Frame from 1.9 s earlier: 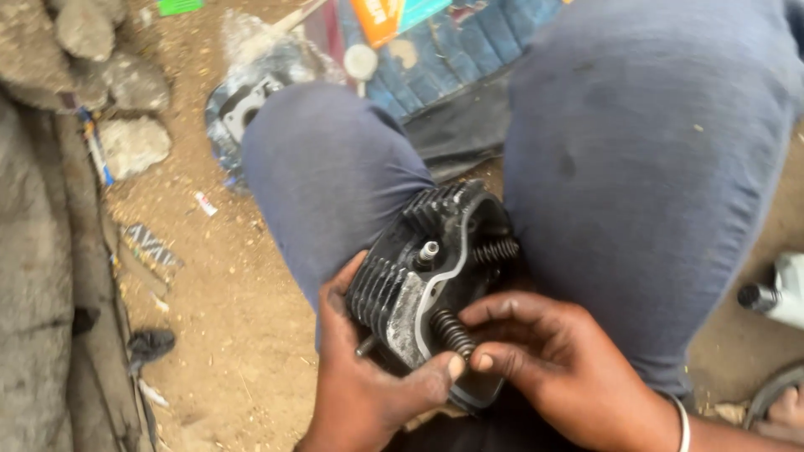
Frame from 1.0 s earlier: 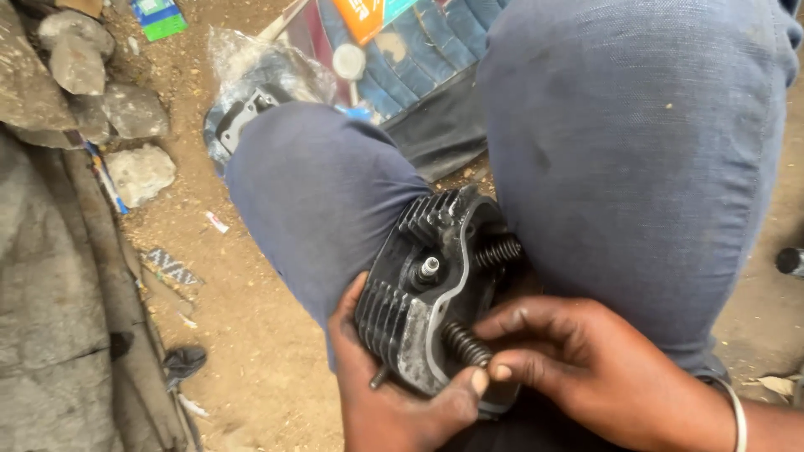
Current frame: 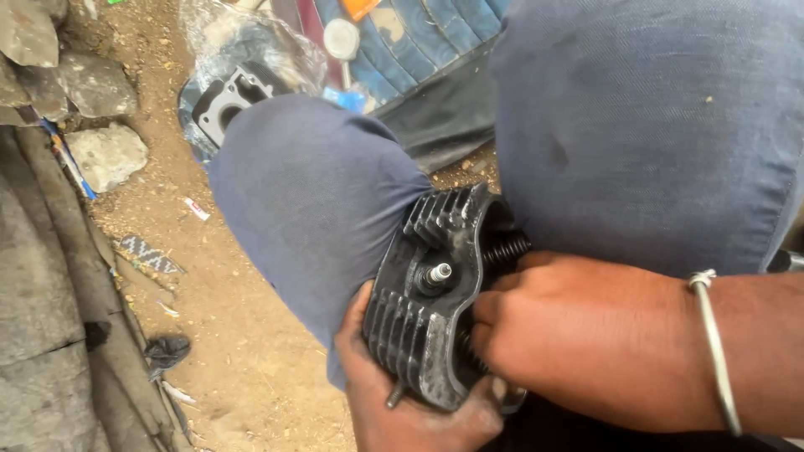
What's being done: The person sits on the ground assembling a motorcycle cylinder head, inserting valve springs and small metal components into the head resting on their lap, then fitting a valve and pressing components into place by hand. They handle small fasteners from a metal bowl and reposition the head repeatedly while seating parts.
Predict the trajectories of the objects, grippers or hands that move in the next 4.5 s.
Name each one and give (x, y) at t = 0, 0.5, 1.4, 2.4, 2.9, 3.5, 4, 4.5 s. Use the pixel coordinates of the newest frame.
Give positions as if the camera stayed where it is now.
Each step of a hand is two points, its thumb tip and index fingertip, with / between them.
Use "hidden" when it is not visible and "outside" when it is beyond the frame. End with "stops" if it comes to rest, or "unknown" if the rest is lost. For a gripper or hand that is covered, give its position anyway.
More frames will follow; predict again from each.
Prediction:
steel valve spring: (470, 345) hidden hidden hidden (475, 331) (486, 340) (489, 341) (492, 343)
left hand: (489, 376)/(381, 273) (495, 381)/(377, 279) (500, 375)/(377, 286) (519, 378)/(384, 280) (506, 366)/(370, 282) (491, 363)/(359, 287) (501, 362)/(359, 289) (495, 368)/(355, 283)
right hand: (540, 373)/(520, 356) (524, 369)/(508, 348) (533, 362)/(513, 345) (543, 374)/(526, 341) (539, 359)/(524, 337) (546, 387)/(524, 354) (544, 368)/(529, 359) (583, 374)/(534, 344)

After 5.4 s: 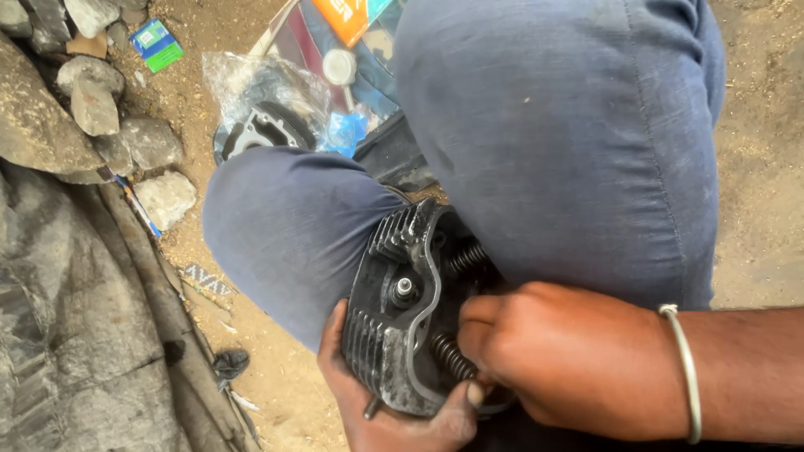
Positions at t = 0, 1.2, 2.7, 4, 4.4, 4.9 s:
black finned cylinder head: (417, 309) (420, 302) (403, 308) (417, 319) (426, 307) (429, 325)
steel valve spring: (454, 358) (451, 345) (428, 353) (439, 369) (455, 363) (455, 383)
left hand: (455, 381)/(341, 300) (450, 368)/(346, 297) (431, 392)/(350, 304) (437, 403)/(338, 298) (450, 403)/(348, 295) (337, 349)/(376, 290)
right hand: (520, 383)/(490, 363) (518, 379)/(491, 354) (497, 388)/(485, 369) (505, 387)/(477, 374) (509, 386)/(495, 365) (491, 418)/(494, 403)

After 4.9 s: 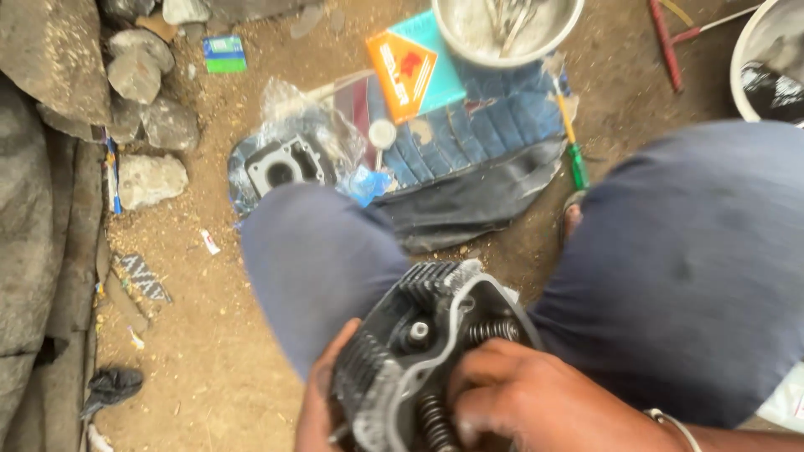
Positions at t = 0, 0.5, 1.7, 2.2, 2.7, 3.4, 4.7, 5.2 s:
black finned cylinder head: (425, 362) (464, 283) (463, 140) (453, 97) (421, 122) (426, 184) (429, 183) (418, 163)
steel valve spring: (436, 424) (471, 235) (437, 169) (425, 132) (394, 156) (401, 217) hidden hidden
small round spring retainer: hidden (473, 233) (436, 169) (425, 131) (393, 155) (401, 217) hidden hidden
left hand: (324, 364)/(361, 326) (440, 243)/(408, 162) (424, 168)/(406, 145) (422, 134)/(379, 99) (392, 156)/(353, 137) (392, 215)/(373, 202) (435, 179)/(421, 177) (446, 173)/(432, 169)
right hand: outside/(483, 439) (495, 309)/(514, 251) (536, 166)/(530, 165) (521, 166)/(513, 158) (503, 172)/(496, 155) (495, 177)/(497, 170) (499, 147)/(500, 142) (535, 134)/(534, 135)

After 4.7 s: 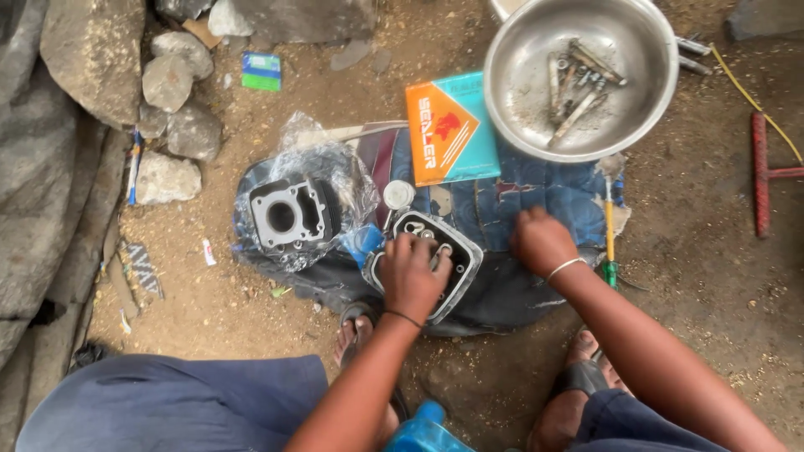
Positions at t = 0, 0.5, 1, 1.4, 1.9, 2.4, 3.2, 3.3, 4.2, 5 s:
black finned cylinder head: (425, 266) (417, 247) stops
small round spring retainer: hidden hidden hidden hidden (546, 270) (537, 245) (532, 241) (532, 239) (532, 223) (524, 241)
left hand: (441, 250)/(429, 242) (456, 246)/(442, 238) (443, 236)/(439, 233) (502, 290)/(492, 288) (544, 276)/(555, 250) (535, 244)/(548, 228) (523, 240)/(536, 229) (519, 235)/(532, 225) (515, 232)/(522, 220) (514, 237)/(526, 230)
right hand: (524, 230)/(527, 226) (559, 241)/(558, 243) (589, 253)/(576, 245) (658, 280)/(617, 266) (581, 300)/(562, 288) (595, 252)/(578, 240) (559, 248)/(544, 237) (555, 246)/(541, 240) (555, 251)/(534, 210) (601, 220)/(574, 202)

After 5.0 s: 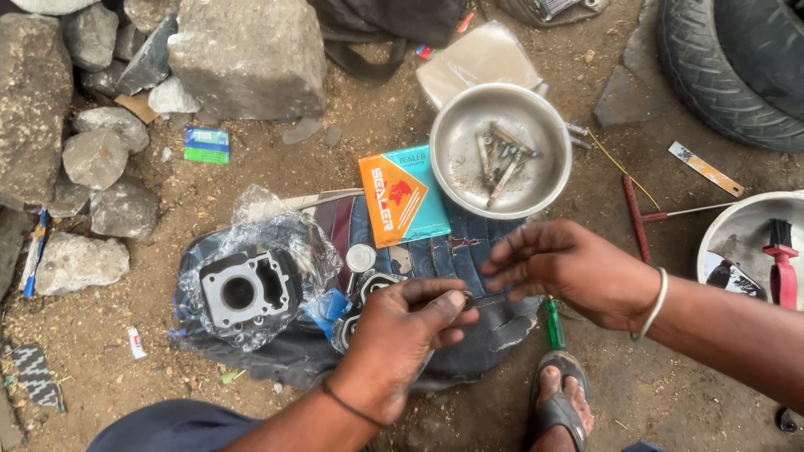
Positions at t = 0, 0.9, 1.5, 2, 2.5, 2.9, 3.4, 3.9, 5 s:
small round spring retainer: (466, 300) (452, 289) (442, 282) (442, 274) (439, 266) (444, 258) (390, 290) (397, 298) (383, 288)
left hand: (458, 298)/(464, 291) (448, 289)/(450, 282) (433, 282)/(429, 276) (432, 282)/(431, 273) (427, 277)/(424, 271) (416, 258)/(421, 253) (346, 330)/(341, 314) (368, 327)/(360, 320) (374, 297)/(379, 277)
right hand: (517, 275)/(494, 264) (510, 305)/(487, 293) (457, 292)/(451, 277) (454, 283)/(450, 268) (455, 273)/(451, 251) (455, 261)/(446, 243) (391, 294)/(387, 289) (397, 302)/(393, 297) (387, 289)/(382, 283)

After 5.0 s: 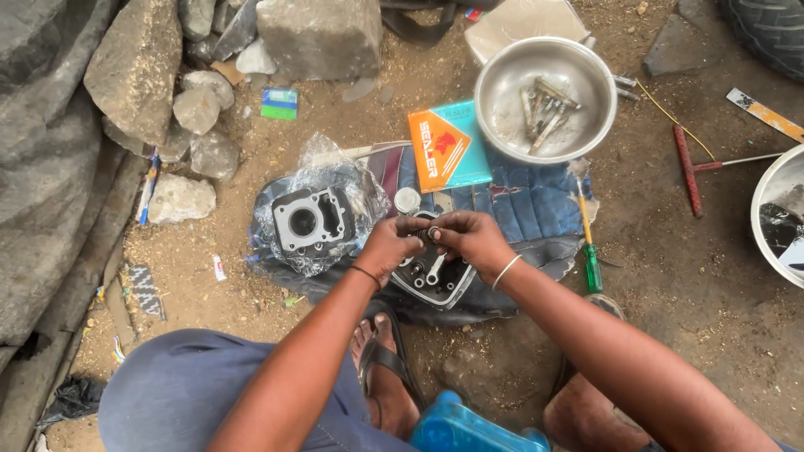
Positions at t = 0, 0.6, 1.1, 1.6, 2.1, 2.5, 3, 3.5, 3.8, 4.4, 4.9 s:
black finned cylinder head: (431, 266) (431, 266) (432, 261) (439, 266) (447, 255) (472, 352) (443, 343) (437, 370) (427, 373) (435, 389) (442, 375)
steel valve spring: (425, 234) (433, 226) (449, 233) (466, 199) (643, 269) (562, 367) outside (450, 448) outside (433, 437) (456, 433)
small round spring retainer: (431, 232) hidden hidden hidden (676, 294) (585, 394) outside outside outside outside (466, 446)
left hand: (421, 243)/(426, 226) (420, 225)/(407, 193) (419, 224)/(394, 204) (411, 268)/(394, 257) (435, 267)/(387, 260) (405, 390)/(338, 282) (426, 415)/(356, 319) outside/(346, 378) outside/(359, 352) outside/(344, 318) outside/(394, 340)
right hand: (435, 233)/(430, 228) (437, 236)/(432, 216) (450, 241)/(442, 219) (485, 210)/(471, 179) (690, 310)/(637, 260) outside/(785, 410) outside/(499, 440) outside/(463, 443) outside outside/(458, 440) (483, 451)/(471, 411)

